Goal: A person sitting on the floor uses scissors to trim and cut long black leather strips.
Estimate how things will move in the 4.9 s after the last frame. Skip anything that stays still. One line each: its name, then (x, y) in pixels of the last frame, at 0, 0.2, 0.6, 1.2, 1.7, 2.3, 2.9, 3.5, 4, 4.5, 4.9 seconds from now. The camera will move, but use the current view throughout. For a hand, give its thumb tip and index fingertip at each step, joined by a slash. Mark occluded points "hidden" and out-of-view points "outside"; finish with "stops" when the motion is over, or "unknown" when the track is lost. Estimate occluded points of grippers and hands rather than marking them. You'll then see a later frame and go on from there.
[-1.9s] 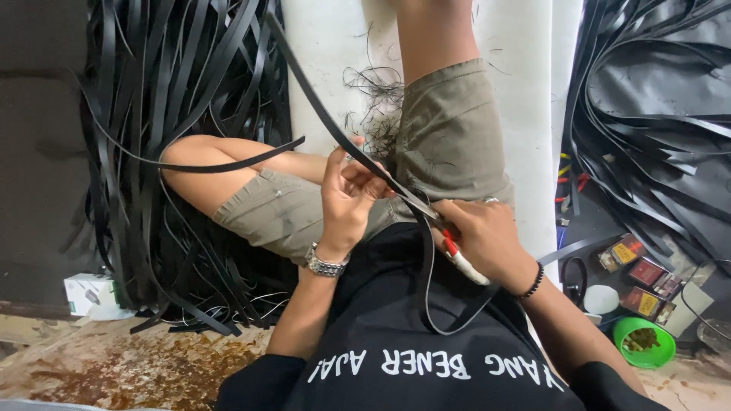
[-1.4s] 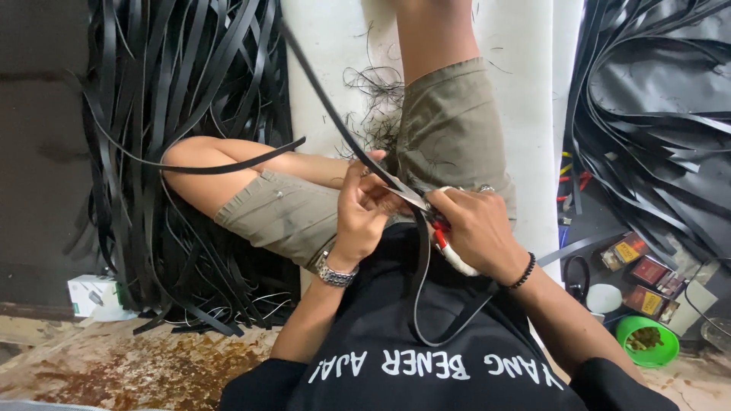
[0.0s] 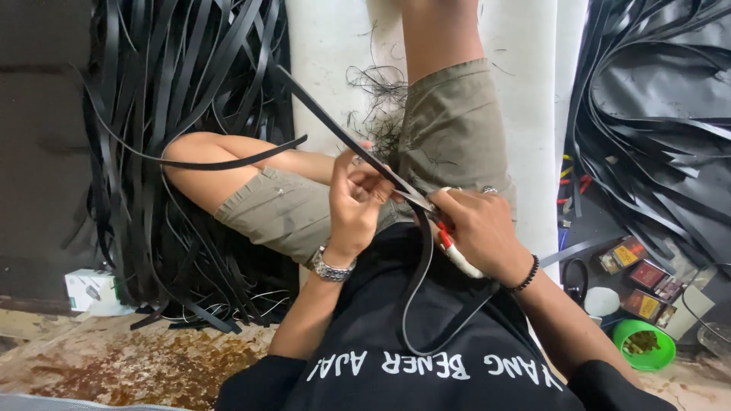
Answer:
long black leather strip: (420, 352) (423, 353) (432, 352) (438, 347) (442, 345) (448, 332) (456, 322) (461, 323) (467, 312) (472, 308) (476, 306)
left hand: (389, 181)/(365, 142) (396, 187)/(374, 149) (405, 196)/(388, 154) (398, 189)/(387, 151) (389, 182)/(369, 148) (401, 192)/(386, 158) (410, 199)/(398, 160) (391, 187)/(382, 152) (382, 180)/(364, 148) (394, 188)/(376, 152) (404, 193)/(389, 153)
right hand: (428, 220)/(438, 210) (434, 216)/(439, 212) (439, 211)/(442, 206) (421, 217)/(433, 224) (428, 221)/(437, 214) (436, 213)/(441, 209) (437, 210)/(442, 207) (420, 219)/(430, 225) (424, 216)/(440, 211) (431, 216)/(439, 210) (437, 210)/(441, 205)

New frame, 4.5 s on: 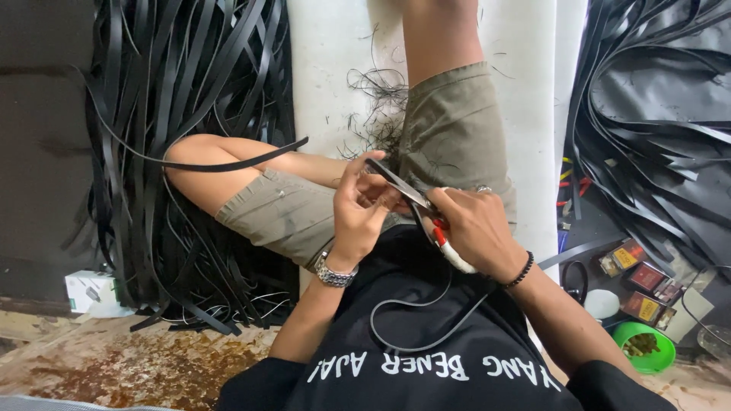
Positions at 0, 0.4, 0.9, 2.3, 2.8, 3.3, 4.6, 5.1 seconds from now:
red and white handled scissors: (435, 224) (441, 219) (442, 219) (462, 177) (462, 177) (462, 177) (466, 218) (430, 237)
long black leather strip: (472, 308) (476, 306) (479, 303) (388, 216) (335, 116) (319, 129) (346, 52) (350, 39)
left hand: (395, 188)/(377, 152) (404, 193)/(390, 154) (411, 197)/(401, 157) (292, 156)/(300, 161) (219, 167)/(229, 172) (256, 172)/(261, 161) (378, 188)/(358, 155) (383, 197)/(359, 164)
right hand: (431, 216)/(439, 210) (437, 211)/(442, 205) (438, 213)/(447, 209) (457, 240)/(457, 247) (437, 110)/(435, 94) unknown

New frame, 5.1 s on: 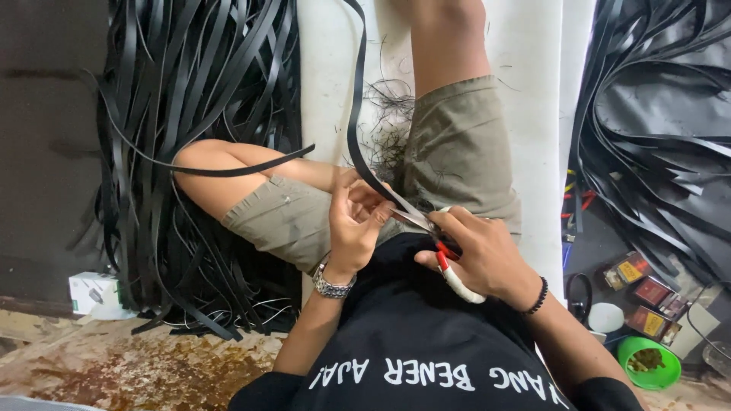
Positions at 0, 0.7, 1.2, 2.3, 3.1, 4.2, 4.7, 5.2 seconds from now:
red and white handled scissors: (439, 243) (442, 240) (451, 244) (442, 243) (439, 240) (452, 247) (459, 253) (437, 242)
long black leather strip: (362, 46) (368, 42) (364, 36) (341, 44) (345, 45) (348, 56) (325, 61) (328, 69)
left hand: (392, 203)/(369, 170) (405, 214)/(386, 189) (406, 212)/(386, 179) (385, 200)/(361, 164) (403, 214)/(381, 178) (393, 199)/(380, 162) (366, 188)/(342, 154) (389, 203)/(368, 171)
right hand: (417, 257)/(428, 219) (421, 245)/(433, 223) (427, 244)/(434, 229) (431, 245)/(430, 229) (426, 235)/(437, 231) (432, 246)/(439, 246) (439, 256)/(438, 239) (428, 242)/(438, 239)

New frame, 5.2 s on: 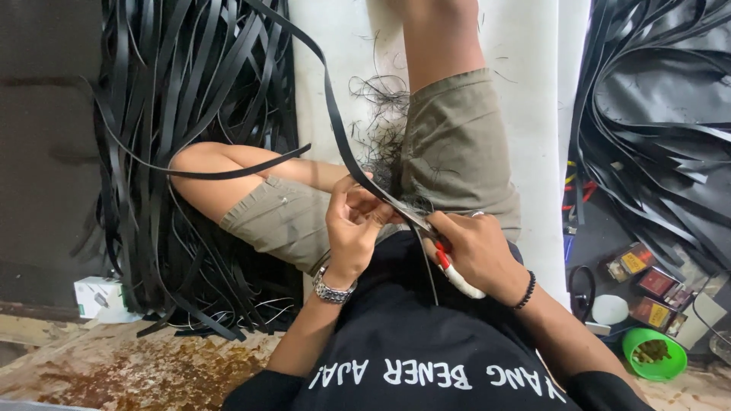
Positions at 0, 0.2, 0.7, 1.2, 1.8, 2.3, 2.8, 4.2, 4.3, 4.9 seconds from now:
red and white handled scissors: (437, 243) (437, 241) (437, 236) (461, 240) (450, 245) (440, 236) (435, 231) (469, 257) (461, 252) (445, 242)
long black leather strip: (327, 71) (331, 71) (338, 76) (338, 89) (318, 93) (321, 98) (327, 100) (303, 115) (306, 116) (312, 122)
left hand: (389, 204)/(368, 172) (389, 205)/(368, 173) (401, 208)/(381, 176) (399, 202)/(381, 166) (394, 198)/(367, 164) (392, 202)/(367, 165) (401, 206)/(378, 172) (385, 187)/(362, 156) (394, 192)/(373, 162) (397, 204)/(376, 173)
right hand: (429, 243)/(439, 239) (431, 240)/(443, 239) (432, 231)/(441, 230) (439, 238)/(450, 242) (438, 244)/(451, 237) (438, 233)/(447, 231) (428, 226)/(440, 223) (456, 259)/(466, 250) (452, 254)/(460, 245) (436, 236)/(450, 235)

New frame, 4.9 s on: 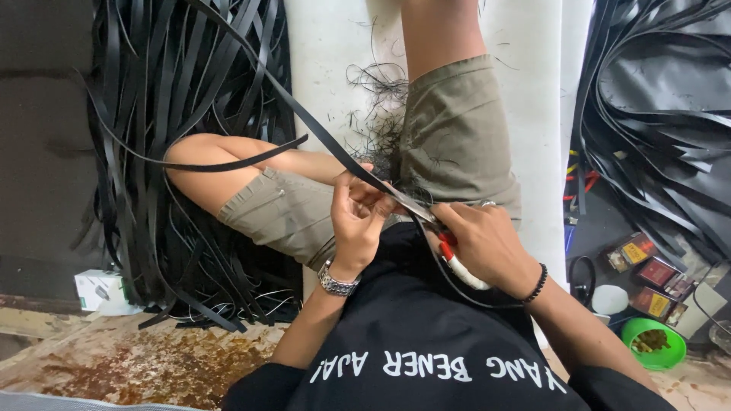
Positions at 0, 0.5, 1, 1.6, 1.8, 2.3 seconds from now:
red and white handled scissors: (442, 235) (454, 227) (452, 251) (442, 240) stops
long black leather strip: (304, 115) (313, 124) (311, 136) (308, 139) (310, 138) (341, 138)
left hand: (393, 197)/(371, 166) (399, 201)/(376, 168) (372, 182)/(353, 150) (394, 197)/(372, 168) (395, 199)/(372, 170) (411, 210)/(388, 169)
right hand: (433, 230)/(446, 228) (428, 219)/(447, 223) (435, 244)/(445, 242) (429, 237)/(438, 223) (434, 235)/(444, 232) (436, 232)/(450, 233)

